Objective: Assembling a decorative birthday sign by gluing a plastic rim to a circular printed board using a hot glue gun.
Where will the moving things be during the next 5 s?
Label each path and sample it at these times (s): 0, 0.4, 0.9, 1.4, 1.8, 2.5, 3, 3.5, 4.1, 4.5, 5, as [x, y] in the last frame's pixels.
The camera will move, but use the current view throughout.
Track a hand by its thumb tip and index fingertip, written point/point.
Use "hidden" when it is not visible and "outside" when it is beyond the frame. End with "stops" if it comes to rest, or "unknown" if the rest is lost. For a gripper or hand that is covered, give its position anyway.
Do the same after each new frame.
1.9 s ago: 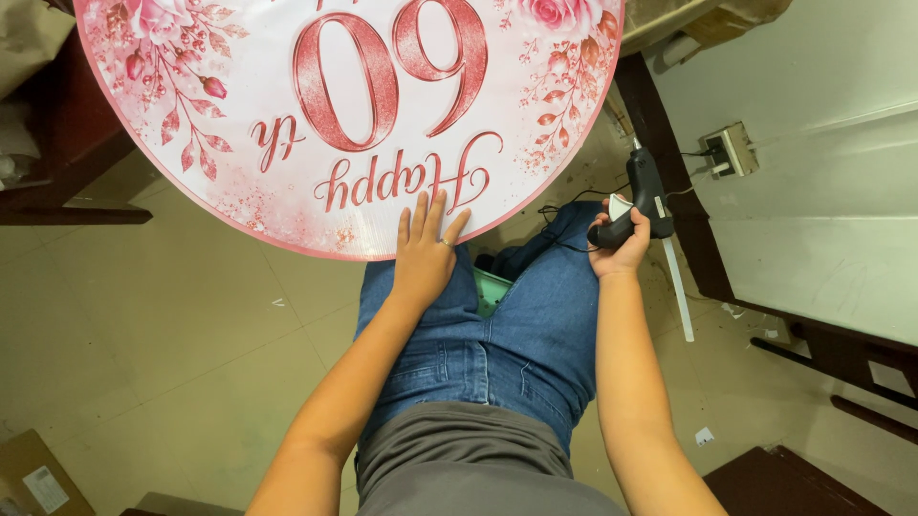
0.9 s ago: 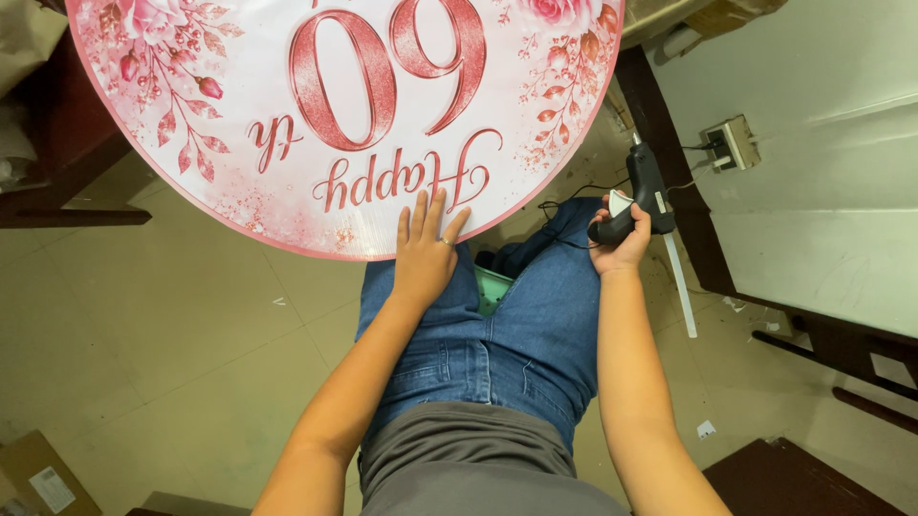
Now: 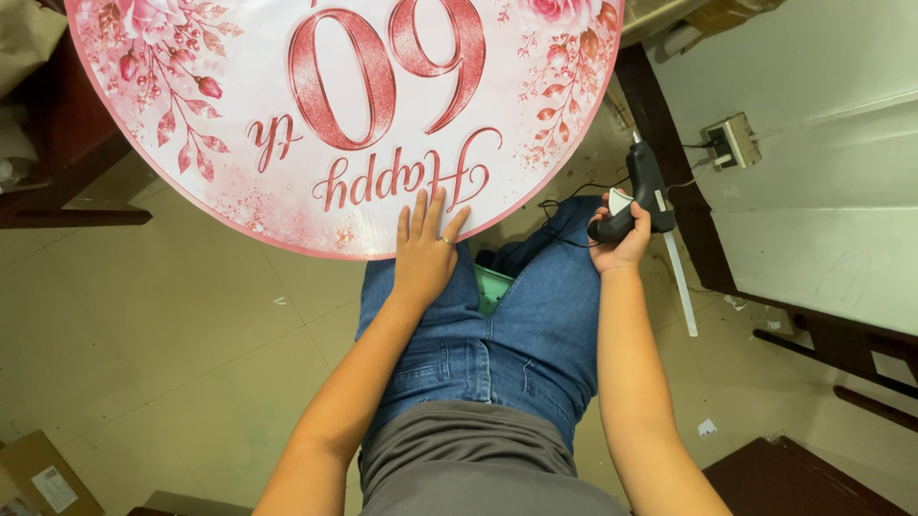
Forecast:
round pink floral 60th birthday sign: [346, 80] [346, 82] [346, 83] [341, 79] [333, 46] [348, 30] [340, 35] [331, 54] [345, 50] [350, 52] [345, 60]
black hot glue gun: [647, 191] [646, 191] [646, 191] [775, 16] outside outside outside stops
left hand: [447, 245]/[466, 206] [448, 244]/[467, 207] [447, 245]/[466, 207] [449, 255]/[467, 216] [450, 258]/[464, 216] [529, 211]/[534, 153] [540, 156]/[532, 152] [508, 169]/[504, 167] [490, 180]/[487, 182] [490, 180]/[488, 183] [505, 218]/[503, 209]
right hand: [635, 204]/[620, 190] [636, 204]/[620, 190] [635, 204]/[619, 191] [777, 36]/[728, 38] outside outside [630, 147]/[634, 141] [548, 174]/[548, 166] [566, 179]/[582, 156] [593, 152]/[594, 133] [598, 131]/[586, 137]

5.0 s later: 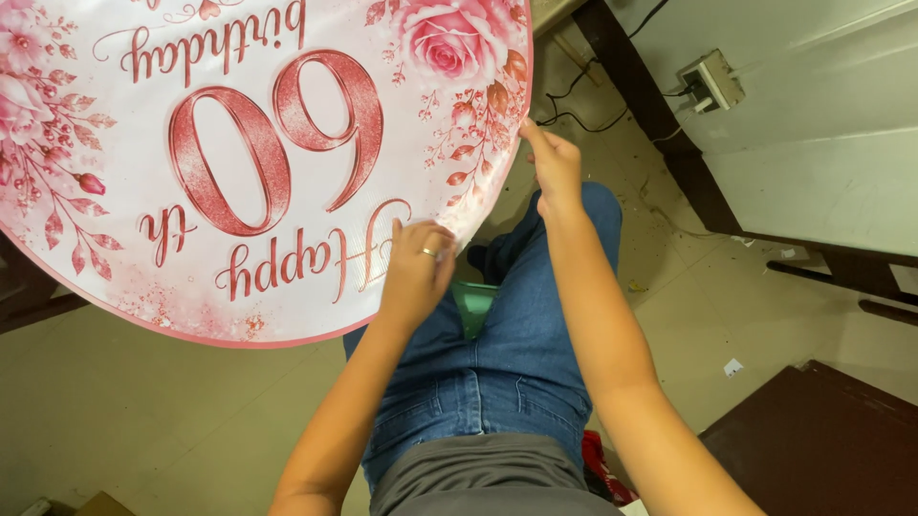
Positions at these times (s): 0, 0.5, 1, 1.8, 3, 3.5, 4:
round pink floral 60th birthday sign: [241, 129] [246, 121] [241, 106] [239, 98] [244, 97] stops
left hand: [450, 248]/[444, 240] [460, 258]/[461, 239] [460, 263]/[461, 232] stops
right hand: [527, 126]/[518, 133] [521, 78]/[540, 49] [520, 24]/[534, 11] outside outside outside outside

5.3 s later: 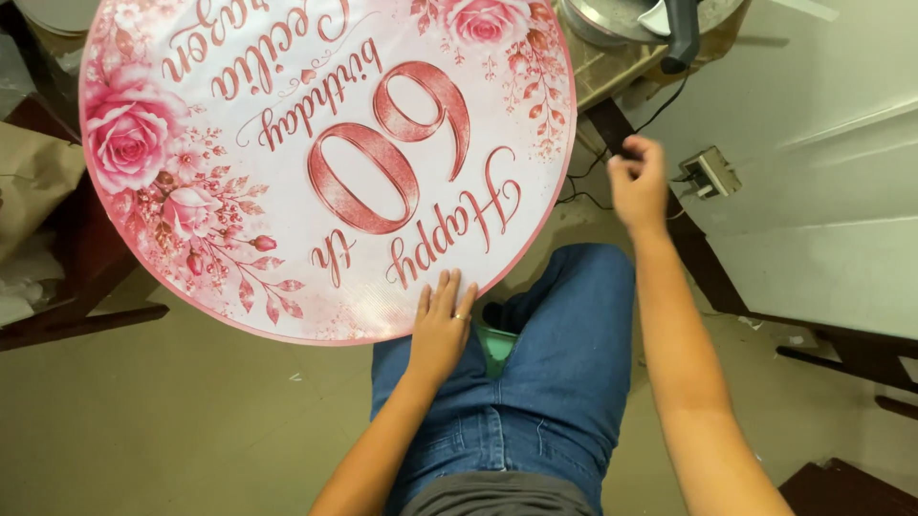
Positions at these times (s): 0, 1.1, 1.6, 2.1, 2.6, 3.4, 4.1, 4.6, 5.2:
round pink floral 60th birthday sign: [327, 136] [313, 138] [327, 135] [326, 144] [331, 149] [329, 160] [325, 168] stops
black hot glue gun: [681, 23] [683, 101] [660, 221] [603, 260] [602, 258] [595, 254] [579, 264] [561, 278] [588, 278]
left hand: [466, 318]/[471, 284] [464, 284]/[455, 272] [454, 265]/[448, 263] [444, 242]/[437, 244] [445, 245]/[437, 244] [444, 245]/[436, 244] [442, 244]/[435, 244] [442, 244]/[435, 244] [444, 251]/[439, 251]
right hand: [616, 159]/[631, 142] [668, 171]/[673, 122] [633, 264]/[634, 215] [578, 289]/[576, 273] [576, 281]/[576, 275] [580, 277]/[580, 271] [570, 287]/[570, 282] [558, 301]/[562, 291] [575, 307]/[575, 283]

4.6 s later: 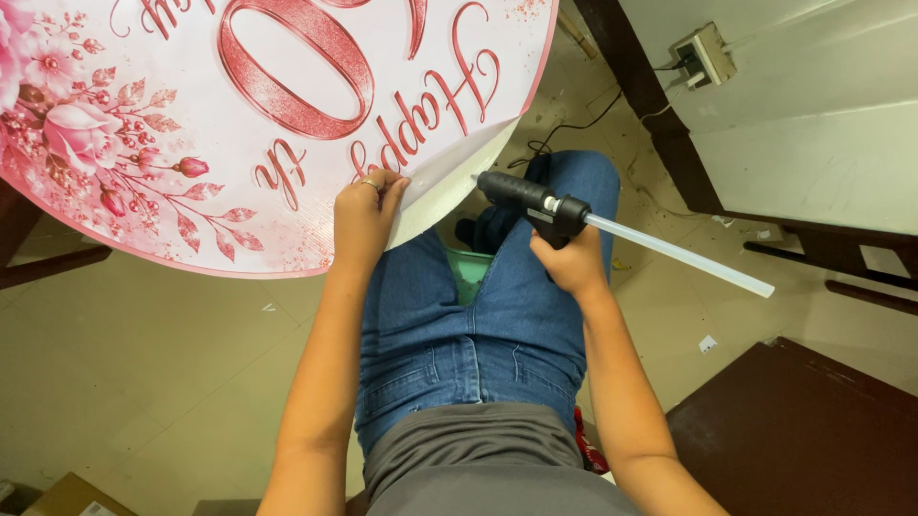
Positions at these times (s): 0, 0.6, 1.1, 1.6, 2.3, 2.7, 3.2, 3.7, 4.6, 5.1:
black hot glue gun: [539, 208] [571, 206] [632, 185] [612, 153] [608, 139] [590, 155] [540, 159] [532, 156] [523, 170] [542, 161]
left hand: [406, 181]/[398, 182] [409, 188]/[402, 189] [434, 235]/[433, 222] [432, 209]/[439, 191] [420, 199]/[438, 171] [429, 198]/[436, 173] [431, 200]/[428, 172] [428, 200]/[426, 175] [328, 179]/[321, 163] [330, 179]/[325, 164]
right hand: [535, 237]/[539, 227] [553, 243]/[552, 217] [616, 215]/[606, 198] [600, 179]/[589, 163] [599, 167]/[586, 150] [588, 185]/[567, 177] [538, 188]/[519, 185] [526, 189]/[510, 180] [516, 207]/[505, 198] [537, 196]/[524, 185]

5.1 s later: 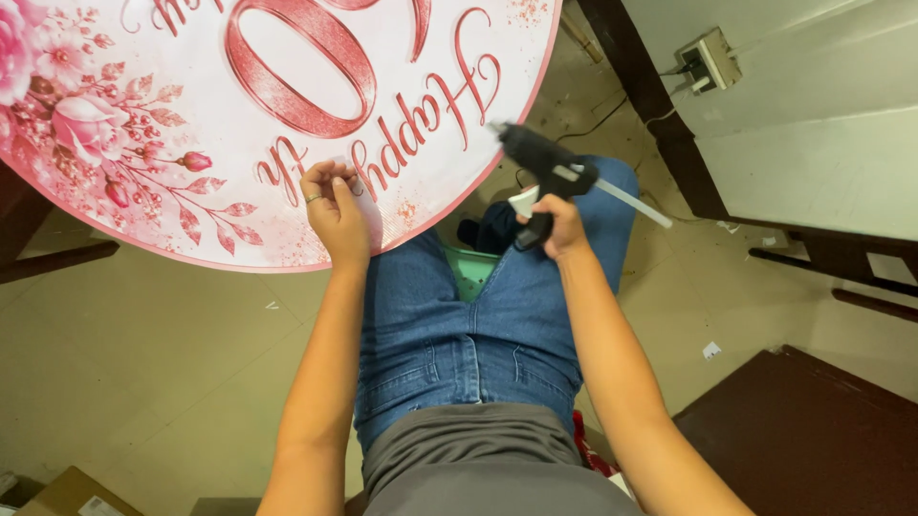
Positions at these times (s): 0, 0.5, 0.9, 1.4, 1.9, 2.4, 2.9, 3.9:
round pink floral 60th birthday sign: [265, 93] [270, 85] [272, 93] [274, 91] [295, 51] [303, 64] [299, 73] [299, 73]
black hot glue gun: [549, 168] [555, 137] [519, 183] [600, 115] [684, 164] stops
left hand: [338, 179]/[333, 164] [339, 181]/[336, 166] [337, 179]/[335, 165] [353, 185]/[347, 169] [530, 154]/[520, 97] [435, 207]/[425, 158] [560, 317]/[584, 275] [553, 258]/[559, 205]
right hand: [543, 203]/[530, 191] [543, 169]/[532, 160] [525, 216]/[512, 207] [584, 152]/[576, 148] [653, 194]/[649, 176] [655, 188]/[650, 169] [658, 194]/[643, 178] [654, 191]/[638, 174]

